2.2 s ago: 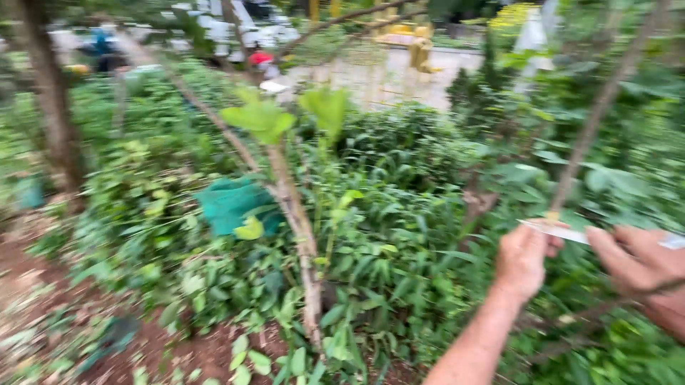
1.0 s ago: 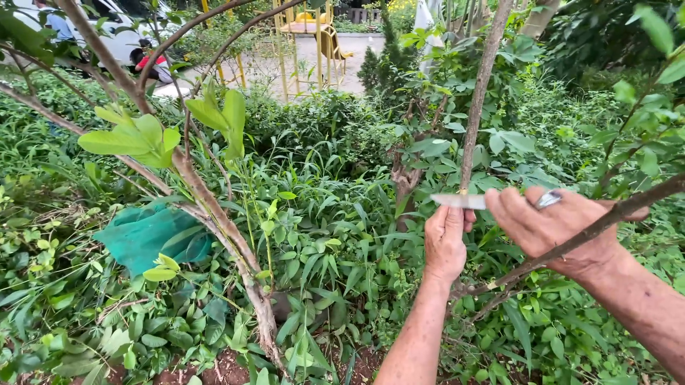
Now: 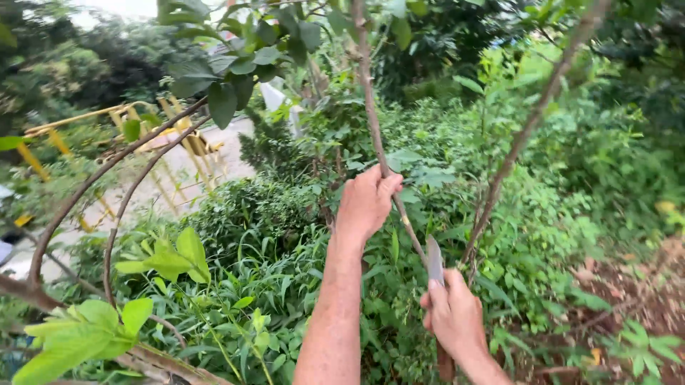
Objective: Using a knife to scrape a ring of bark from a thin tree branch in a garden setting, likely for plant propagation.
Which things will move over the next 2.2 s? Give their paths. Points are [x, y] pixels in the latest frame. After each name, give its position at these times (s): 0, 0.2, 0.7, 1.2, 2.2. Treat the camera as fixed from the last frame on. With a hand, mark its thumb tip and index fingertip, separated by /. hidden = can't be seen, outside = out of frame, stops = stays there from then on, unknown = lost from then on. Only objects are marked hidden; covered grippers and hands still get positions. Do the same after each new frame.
knife with wooden handle: [437, 278] [414, 263] [401, 267] [412, 277] [457, 283]
left hand: [399, 178]/[400, 191] [394, 195]/[392, 207] [380, 221]/[377, 232] [382, 239]/[382, 251] [448, 219]/[437, 221]
right hand: [434, 284]/[429, 284] [413, 268]/[410, 264] [399, 269]/[390, 279] [413, 280]/[411, 298] [455, 293]/[468, 284]

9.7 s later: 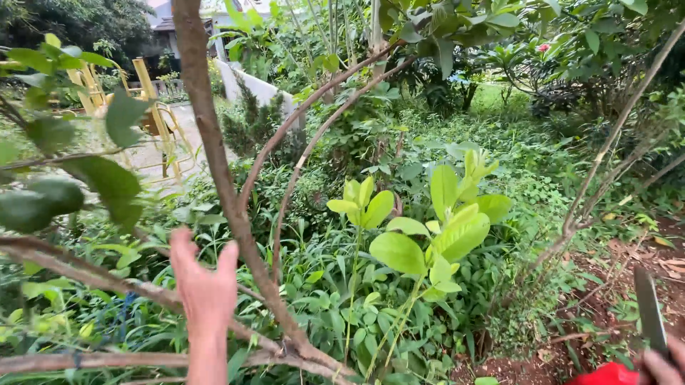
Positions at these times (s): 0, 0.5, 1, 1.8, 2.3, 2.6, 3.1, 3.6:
knife with wooden handle: [654, 332] [546, 189] [455, 69] outside [440, 74] [393, 121] [301, 153] [325, 123]
left hand: [235, 244]/[181, 227] [227, 177]/[220, 192] [224, 181]/[219, 199] [229, 182]/[224, 199] [237, 177]/[232, 189] [240, 177]/[235, 189] [244, 183]/[240, 192] [245, 182]/[240, 191]
right hand: [646, 351]/[642, 339] [484, 99]/[480, 102] [463, 76]/[464, 60] [483, 4]/[488, 12] [422, 84]/[439, 84] [399, 128]/[398, 128] [309, 155]/[299, 152] [326, 132]/[323, 131]

